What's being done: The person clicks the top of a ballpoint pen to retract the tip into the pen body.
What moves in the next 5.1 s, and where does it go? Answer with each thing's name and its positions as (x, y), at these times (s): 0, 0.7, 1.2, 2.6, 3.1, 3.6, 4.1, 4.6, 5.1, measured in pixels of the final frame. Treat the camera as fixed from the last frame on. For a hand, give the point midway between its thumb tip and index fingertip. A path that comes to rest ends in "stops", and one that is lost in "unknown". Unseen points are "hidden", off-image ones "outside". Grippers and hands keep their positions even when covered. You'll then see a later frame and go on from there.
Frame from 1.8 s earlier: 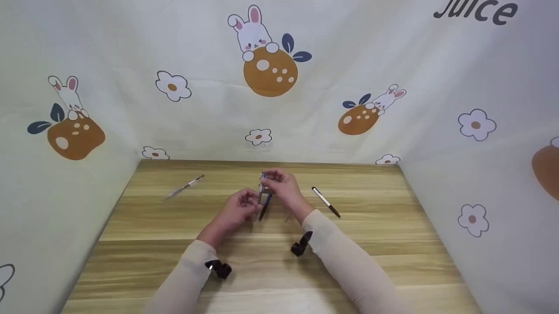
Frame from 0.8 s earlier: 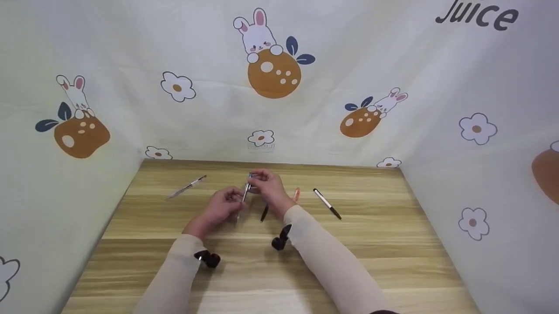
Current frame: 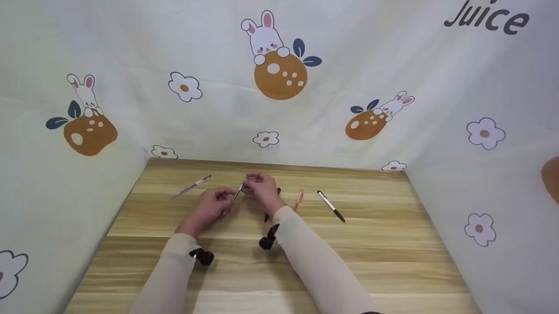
clear pen with light blue top: (236, 194) (230, 193) (219, 191) (207, 190) stops
left hand: (231, 202) (224, 199) (215, 196) (199, 194) (199, 196) (205, 193) (224, 195) (240, 199) (256, 204)
right hand: (241, 181) (238, 182) (235, 185) (239, 190) (240, 191) (247, 192) (264, 198) (283, 197) (295, 201)

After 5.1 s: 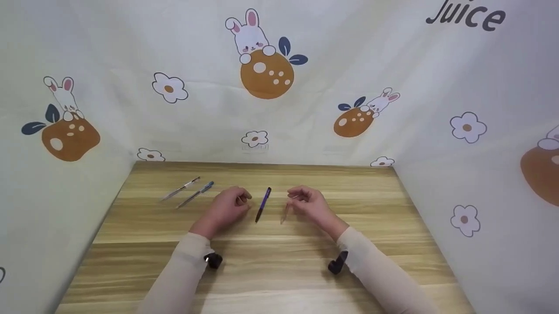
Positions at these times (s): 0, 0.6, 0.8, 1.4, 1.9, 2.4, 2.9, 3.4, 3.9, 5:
purple pen with black grip: (263, 205) (263, 205) (263, 205) (262, 204) (263, 205) (265, 204) (266, 201) (270, 201) (273, 201) (276, 201)
left hand: (247, 205) (256, 208) (258, 207) (259, 211) (259, 211) (261, 211) (262, 207) (267, 206) (271, 207) (273, 208)

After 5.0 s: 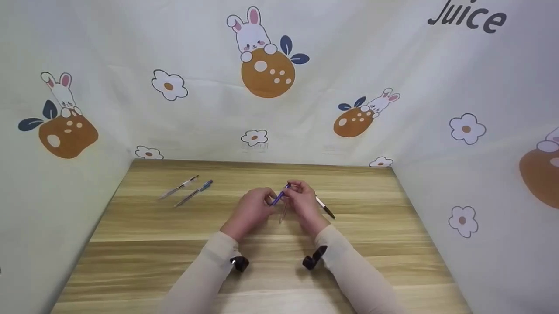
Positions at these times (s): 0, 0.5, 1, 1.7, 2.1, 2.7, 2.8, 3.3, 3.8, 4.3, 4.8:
left hand: (273, 207) (273, 209) (274, 211) (277, 214) (279, 216) stops

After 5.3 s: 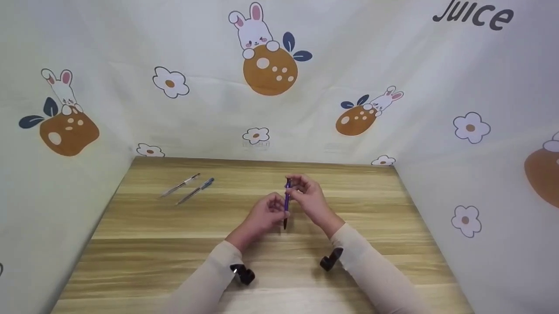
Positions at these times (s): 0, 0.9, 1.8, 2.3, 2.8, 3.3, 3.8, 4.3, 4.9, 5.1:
purple pen with black grip: (286, 205) (284, 204) (263, 199) (255, 197) (244, 195) (228, 196) (219, 194) (211, 192) stops
left hand: (284, 214) (281, 213) (259, 206) (250, 204) (239, 204) (224, 203) (215, 199) (208, 197) stops
right hand: (282, 186) (281, 186) (266, 184) (260, 183) (262, 186) (260, 193) (264, 203) (267, 203) stops

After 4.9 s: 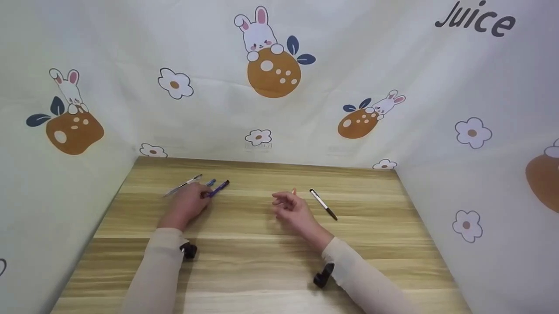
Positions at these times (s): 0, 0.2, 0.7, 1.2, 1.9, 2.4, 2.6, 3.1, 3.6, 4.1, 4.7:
left hand: (209, 199) (207, 200) (205, 200) (210, 196) (245, 200) (265, 207) (268, 207) (274, 208) (281, 208) (285, 212) (286, 212)
right hand: (270, 206) (272, 206) (273, 205) (278, 202) (301, 201) (309, 203) (309, 203) (310, 205) stops

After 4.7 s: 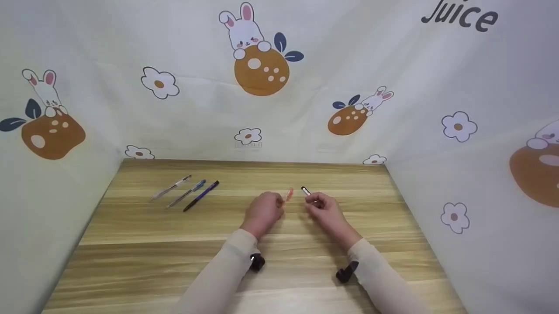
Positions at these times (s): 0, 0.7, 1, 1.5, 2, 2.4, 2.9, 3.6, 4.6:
left hand: (278, 210) (282, 206) (284, 205) (285, 205) (288, 205) (285, 209) (281, 214) stops
right hand: (303, 206) (303, 196) (301, 190) (297, 188) (296, 191) (294, 190) (287, 192) (279, 191) (280, 188)

